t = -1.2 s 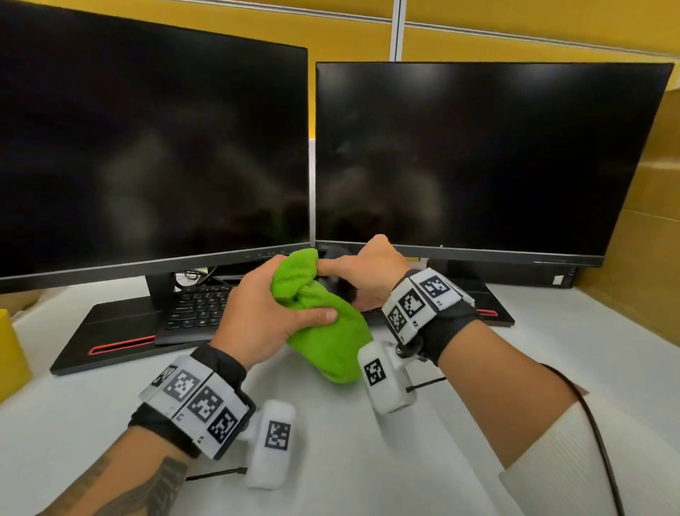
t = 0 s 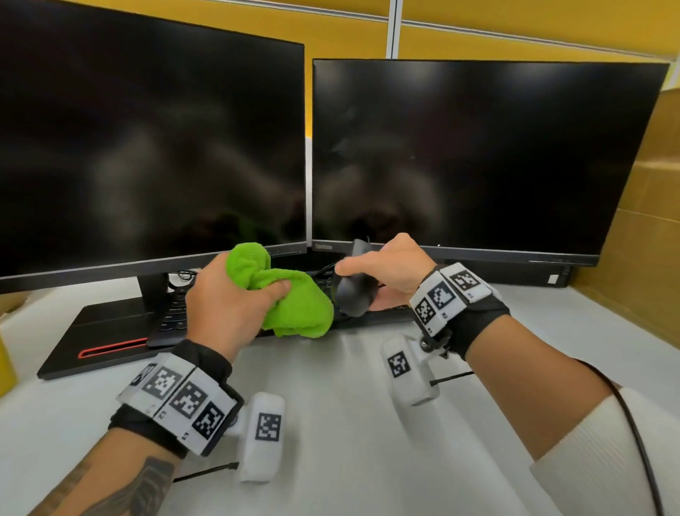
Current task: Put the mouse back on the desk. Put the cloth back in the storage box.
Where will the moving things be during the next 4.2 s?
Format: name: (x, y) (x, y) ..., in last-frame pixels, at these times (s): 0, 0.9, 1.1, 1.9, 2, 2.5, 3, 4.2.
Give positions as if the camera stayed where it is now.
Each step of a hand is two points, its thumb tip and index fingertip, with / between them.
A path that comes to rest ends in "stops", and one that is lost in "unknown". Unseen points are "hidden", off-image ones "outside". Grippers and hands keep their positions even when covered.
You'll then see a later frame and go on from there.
black computer mouse: (355, 283) (442, 302) (439, 303) (441, 303) (442, 303) (443, 303) hidden hidden
green cloth: (280, 295) (288, 301) (290, 302) (291, 303) (291, 303) (291, 304) (304, 295) outside
left hand: (291, 278)/(265, 264) (300, 289)/(276, 272) (301, 289)/(277, 270) (302, 292)/(278, 272) (302, 291)/(278, 272) (303, 291)/(279, 271) (310, 281)/(300, 258) outside
right hand: (324, 271)/(363, 265) (416, 288)/(445, 278) (415, 287)/(447, 278) (422, 306)/(444, 280) (422, 306)/(443, 280) (422, 303)/(444, 280) (319, 302)/(308, 250) outside

